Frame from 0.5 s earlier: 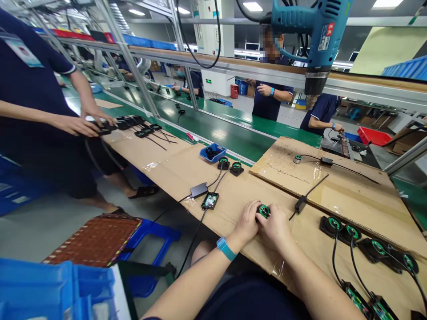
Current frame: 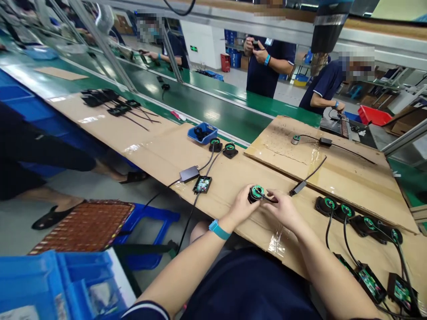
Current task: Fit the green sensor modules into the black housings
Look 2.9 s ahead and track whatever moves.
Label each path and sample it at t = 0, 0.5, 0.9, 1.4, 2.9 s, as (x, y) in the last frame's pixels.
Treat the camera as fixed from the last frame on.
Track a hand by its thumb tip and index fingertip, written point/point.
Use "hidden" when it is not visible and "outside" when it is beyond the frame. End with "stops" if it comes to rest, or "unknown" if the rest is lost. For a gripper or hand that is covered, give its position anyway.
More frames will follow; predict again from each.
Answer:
black housing: (254, 196) (255, 198) (255, 198) (256, 198) (265, 196)
left hand: (258, 200)/(257, 186) (261, 203)/(259, 188) (258, 202)/(260, 187) (258, 205)/(258, 185) (267, 209)/(265, 190)
right hand: (264, 204)/(264, 191) (264, 204)/(262, 186) (260, 199)/(260, 188) (255, 201)/(256, 190) (302, 210)/(295, 201)

